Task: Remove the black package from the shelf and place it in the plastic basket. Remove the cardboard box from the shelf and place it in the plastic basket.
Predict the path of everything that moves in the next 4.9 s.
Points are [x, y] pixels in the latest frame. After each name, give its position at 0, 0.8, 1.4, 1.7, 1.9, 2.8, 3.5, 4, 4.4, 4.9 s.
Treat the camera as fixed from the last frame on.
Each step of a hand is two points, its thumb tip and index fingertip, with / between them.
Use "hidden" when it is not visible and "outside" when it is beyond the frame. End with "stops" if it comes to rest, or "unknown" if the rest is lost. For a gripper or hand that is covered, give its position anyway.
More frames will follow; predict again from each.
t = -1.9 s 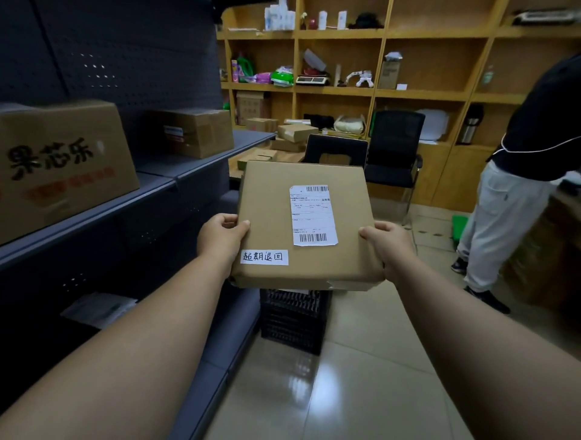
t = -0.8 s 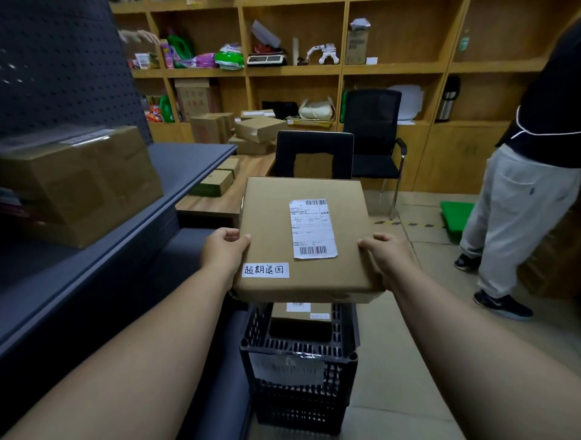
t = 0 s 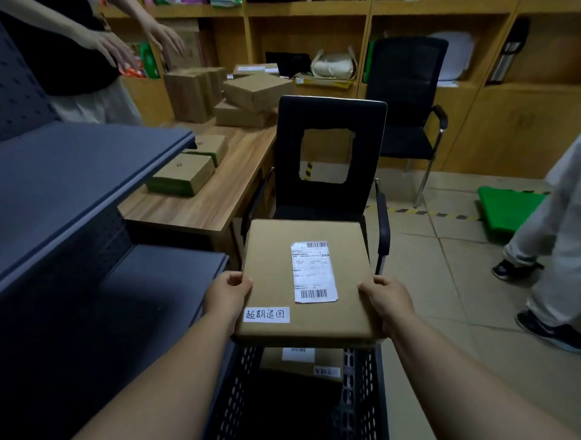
flat plain cardboard box with white labels: [308, 281] [310, 311] [308, 321] [308, 322] [309, 324] [307, 325] stops
left hand: [249, 274]/[245, 272] [269, 311]/[269, 309] [271, 322]/[270, 317] [272, 322]/[270, 318] [272, 324]/[271, 319] [271, 324]/[269, 320] [289, 302]/[286, 294] [285, 271]/[279, 267] [268, 292]/[257, 289] outside
right hand: [361, 281]/[362, 276] [350, 323]/[348, 317] [346, 336]/[345, 328] [343, 338]/[343, 330] [343, 339]/[345, 331] [338, 337]/[343, 329] [329, 312]/[336, 299] [314, 283]/[319, 271] [313, 293]/[315, 278] [187, 396]/[200, 376]

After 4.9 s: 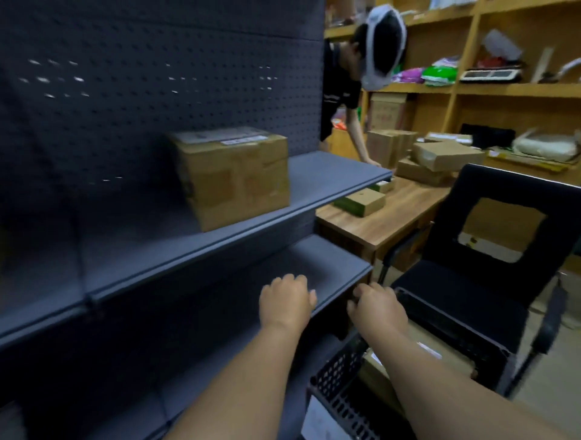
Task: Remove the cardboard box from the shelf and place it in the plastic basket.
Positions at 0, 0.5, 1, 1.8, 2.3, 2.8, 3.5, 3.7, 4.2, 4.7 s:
left hand: [312, 284]/[299, 286] [106, 385]/[96, 381] unknown
right hand: [351, 293]/[355, 292] [183, 359]/[194, 342] outside outside outside outside outside outside outside outside

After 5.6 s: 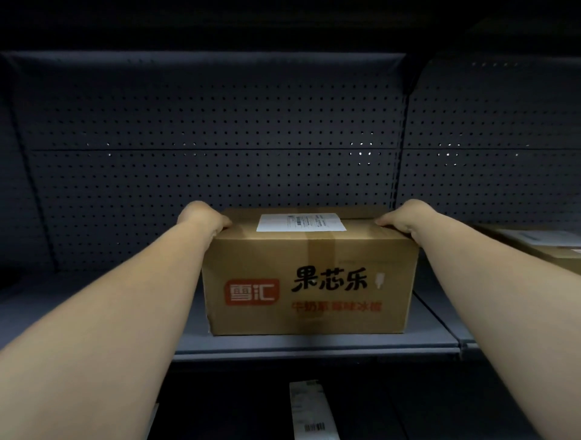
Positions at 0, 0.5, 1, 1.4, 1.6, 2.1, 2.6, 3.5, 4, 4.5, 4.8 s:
small taped cardboard box with red markings: [540, 247] [540, 247] [540, 247] [540, 247] [540, 247] [540, 247] [540, 247] [540, 247] [558, 277] [560, 277] [564, 274]
left hand: [232, 223]/[219, 228] [248, 201]/[232, 200] [285, 225]/[267, 219] [372, 284]/[348, 277] [434, 305]/[404, 294] outside outside [527, 226]/[502, 232] [518, 233]/[501, 238] [519, 234]/[505, 241] [528, 233]/[510, 237]
right hand: [371, 222]/[394, 223] [368, 206]/[376, 194] [399, 229]/[407, 213] [479, 297]/[487, 277] [548, 327]/[548, 302] outside outside outside outside outside outside

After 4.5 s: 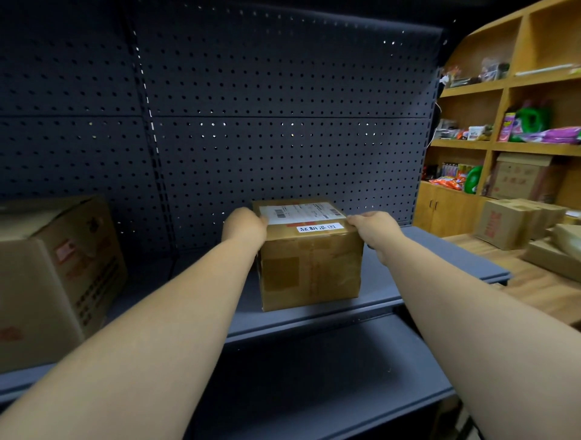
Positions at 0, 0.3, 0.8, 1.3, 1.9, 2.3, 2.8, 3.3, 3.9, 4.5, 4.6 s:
small taped cardboard box with red markings: [308, 254] [308, 250] [299, 246] [283, 232] [267, 223] [265, 223] [255, 232] [262, 238] [259, 232] [305, 208] [308, 208]
left hand: [258, 213]/[256, 221] [259, 212]/[254, 217] [250, 207]/[237, 211] [228, 191]/[189, 180] [208, 200]/[178, 193] [198, 190]/[174, 187] [195, 210]/[182, 204] [201, 233]/[189, 225] [198, 218]/[186, 205] [251, 158]/[235, 146] [254, 166]/[230, 158]
right hand: [352, 213]/[354, 217] [354, 212]/[353, 214] [354, 212]/[348, 213] [340, 195]/[327, 196] [327, 184]/[313, 185] [323, 183]/[312, 182] [315, 198]/[317, 196] [318, 199]/[322, 176] [318, 198]/[319, 180] [359, 203]/[350, 205] [363, 207]/[354, 210]

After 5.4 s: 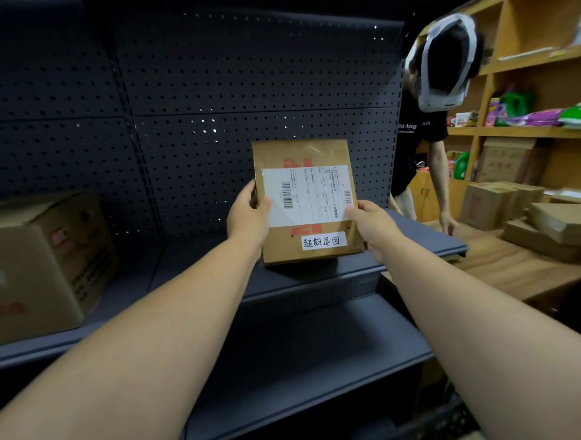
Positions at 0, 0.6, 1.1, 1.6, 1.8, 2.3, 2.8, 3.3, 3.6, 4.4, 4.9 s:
small taped cardboard box with red markings: [307, 201] [425, 231] [460, 396] outside outside outside outside outside outside outside outside
left hand: [264, 194]/[257, 175] [375, 215]/[366, 201] [420, 343]/[416, 322] [421, 434]/[421, 414] outside/[425, 422] [417, 419]/[416, 406] outside/[420, 438] outside outside outside outside
right hand: [349, 205]/[341, 206] [499, 243]/[493, 237] outside/[567, 436] outside outside outside outside outside outside outside outside

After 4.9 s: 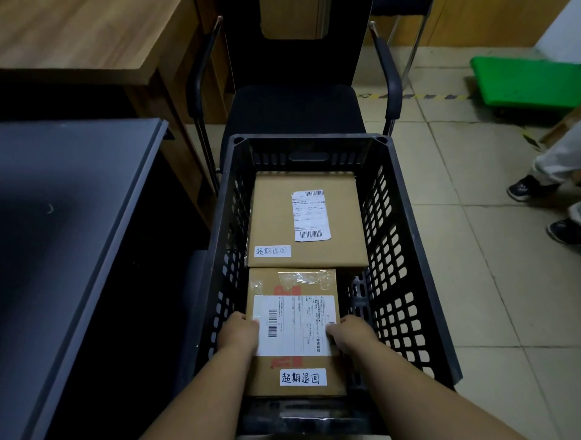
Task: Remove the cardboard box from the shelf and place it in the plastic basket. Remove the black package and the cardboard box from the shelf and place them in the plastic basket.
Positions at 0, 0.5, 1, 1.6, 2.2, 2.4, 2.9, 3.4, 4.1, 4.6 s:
left hand: [252, 317]/[249, 320] [251, 318]/[248, 323] [250, 318]/[244, 322] [269, 280]/[263, 268] [229, 181]/[197, 173] unknown
right hand: [330, 326]/[332, 330] [326, 325]/[328, 330] [323, 324]/[325, 329] [327, 283]/[328, 267] [355, 194]/[343, 159] [461, 212]/[401, 143] unknown

